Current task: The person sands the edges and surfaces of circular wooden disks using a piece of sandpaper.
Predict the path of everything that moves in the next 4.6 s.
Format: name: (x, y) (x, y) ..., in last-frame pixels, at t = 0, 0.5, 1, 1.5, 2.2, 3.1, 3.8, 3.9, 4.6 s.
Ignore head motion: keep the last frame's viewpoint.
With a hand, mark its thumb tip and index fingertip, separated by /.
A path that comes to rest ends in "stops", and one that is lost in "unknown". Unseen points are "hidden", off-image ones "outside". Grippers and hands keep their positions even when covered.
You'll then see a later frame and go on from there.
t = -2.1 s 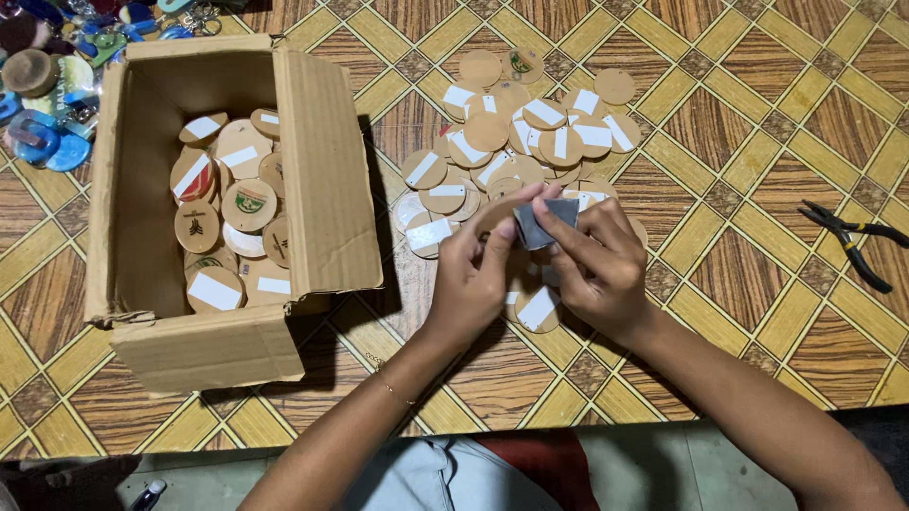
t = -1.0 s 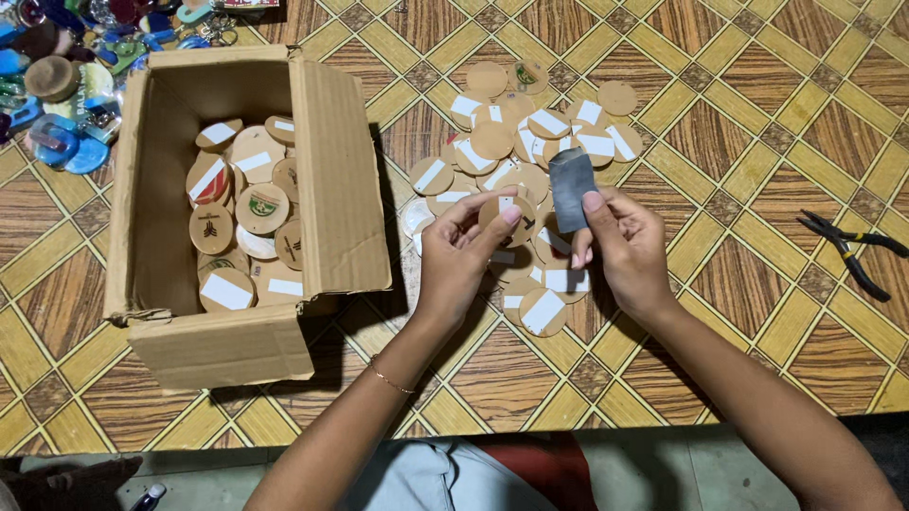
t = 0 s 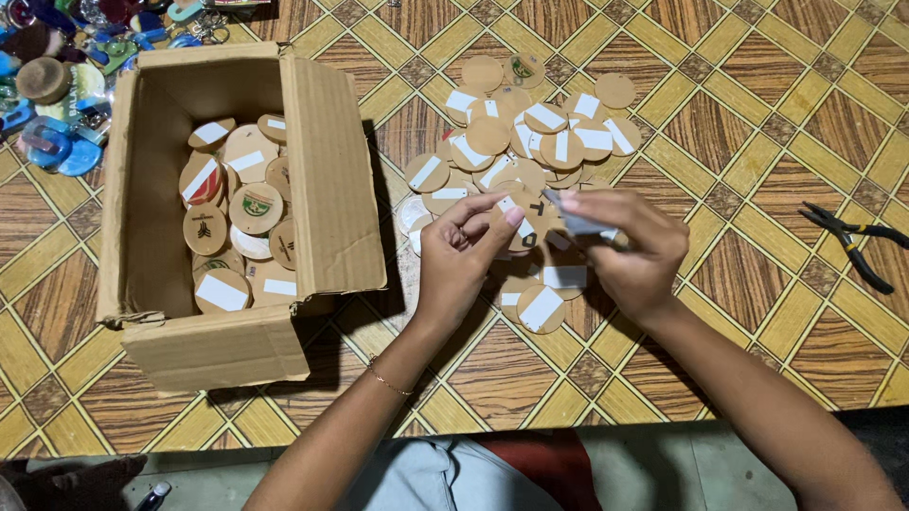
gray sandpaper piece: (579, 216) (540, 211) (535, 240) (543, 232) (553, 216) (549, 205) (534, 219) (533, 223) (635, 146)
wooden disk with tree print and white label: (524, 223) (515, 229) (504, 229) (503, 227) (505, 234) (517, 242) (505, 212) (507, 210) (508, 188)
left hand: (513, 213)/(505, 196) (510, 212)/(514, 195) (517, 209)/(521, 193) (511, 209)/(519, 194) (520, 210)/(524, 194) (525, 226)/(524, 208) (494, 205)/(497, 177) (490, 206)/(496, 179) (494, 198)/(492, 182)
right hand: (563, 224)/(572, 208) (551, 234)/(535, 212) (536, 272)/(515, 240) (552, 245)/(526, 229) (564, 244)/(531, 234) (555, 231)/(537, 222) (554, 241)/(514, 229) (539, 244)/(513, 233) (621, 185)/(615, 148)

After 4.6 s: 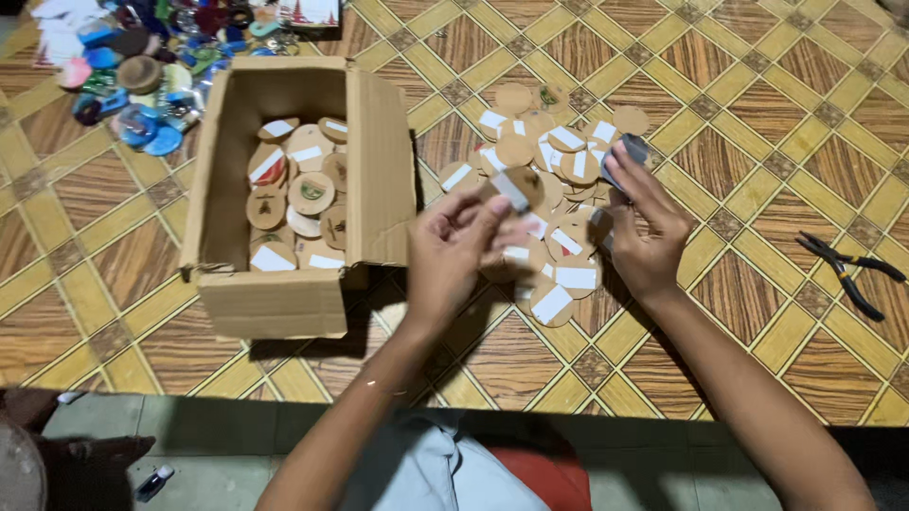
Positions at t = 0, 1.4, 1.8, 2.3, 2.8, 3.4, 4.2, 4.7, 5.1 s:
gray sandpaper piece: (625, 159) (561, 216) (551, 214) (542, 198) (588, 181) (568, 204) (521, 195) (526, 194) (528, 201)
wooden disk with tree print and white label: (513, 190) (303, 269) stops
wooden disk with plain face: (514, 150) (514, 150) (514, 150) (514, 150) (499, 148) (530, 188) (557, 195) (557, 212) (561, 215)
left hand: (499, 197)/(498, 186) (569, 241)/(563, 198) (519, 213)/(517, 192) (501, 197)/(520, 182) (508, 165)/(501, 135) (523, 200)/(520, 182) (511, 208)/(515, 189) (526, 217)/(527, 196) (527, 220)/(530, 202)
right hand: (613, 193)/(608, 159) (565, 210)/(574, 221) (578, 201)/(582, 199) (557, 221)/(532, 196) (615, 173)/(613, 153) (563, 205)/(560, 176) (579, 206)/(573, 193) (562, 213)/(571, 186) (569, 207)/(576, 191)

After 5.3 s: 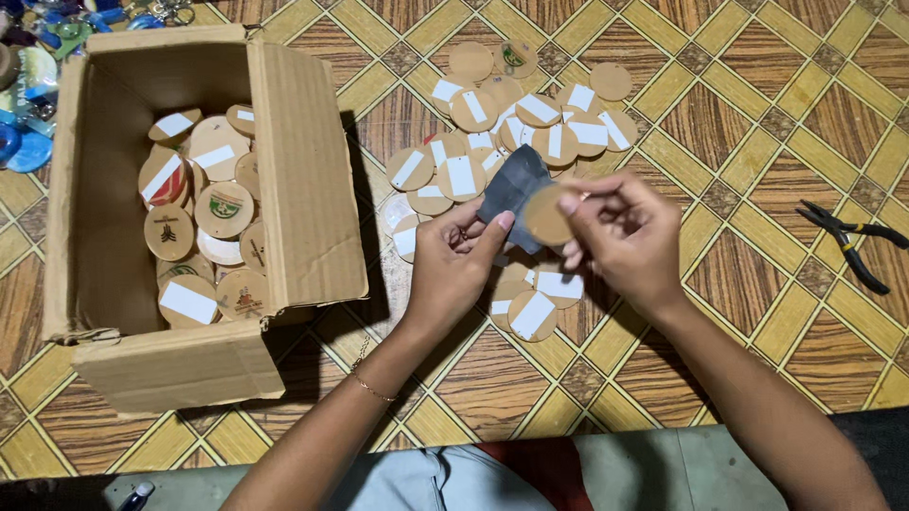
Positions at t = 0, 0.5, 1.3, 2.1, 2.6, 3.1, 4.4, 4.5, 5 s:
wooden disk with plain face: (552, 214) (545, 227) (552, 214) (532, 238) (557, 211) (558, 203) (569, 199) (561, 206) (567, 200)
right hand: (560, 206)/(566, 187) (557, 212)/(564, 197) (565, 206)/(573, 196) (543, 219)/(551, 206) (566, 198)/(570, 188) (566, 202)/(580, 173) (570, 202)/(589, 183) (568, 207)/(583, 186) (579, 200)/(594, 179)

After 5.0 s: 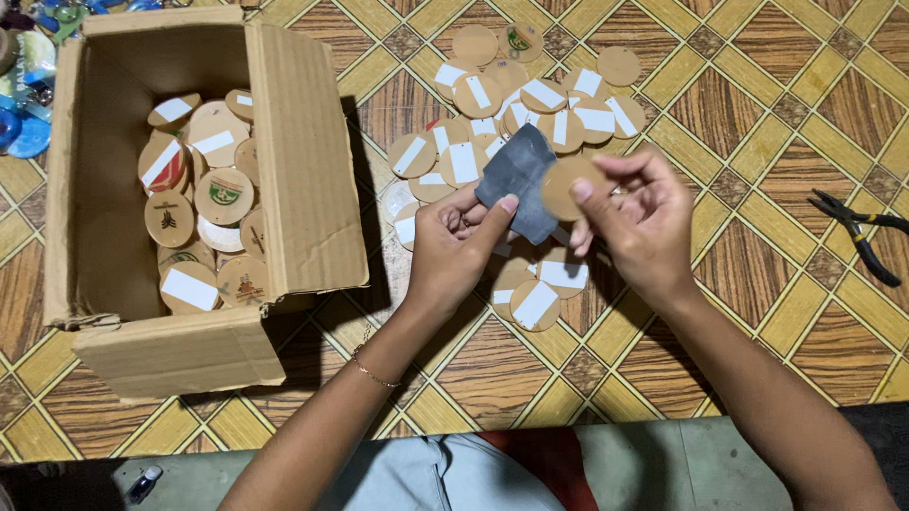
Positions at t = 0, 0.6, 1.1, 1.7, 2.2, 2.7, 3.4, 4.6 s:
gray sandpaper piece: (518, 182) (534, 239) (527, 228) (558, 212) (585, 226) (562, 231) (556, 245) (546, 252)
wooden disk with plain face: (574, 189) (550, 194) (523, 175) (531, 181) (521, 194) (512, 194) (514, 197) (522, 203)
left hand: (511, 203)/(514, 176) (520, 216)/(531, 201) (504, 183)/(512, 191) (513, 192)/(516, 196) (510, 196)/(503, 208) (506, 194)/(499, 190) (507, 197)/(500, 198) (512, 203)/(504, 205)
right hand: (585, 188)/(601, 167) (563, 201)/(572, 212) (553, 224)/(560, 217) (574, 204)/(583, 206) (573, 216)/(601, 208) (539, 236)/(536, 216) (539, 247)/(534, 225) (540, 257)/(530, 239)

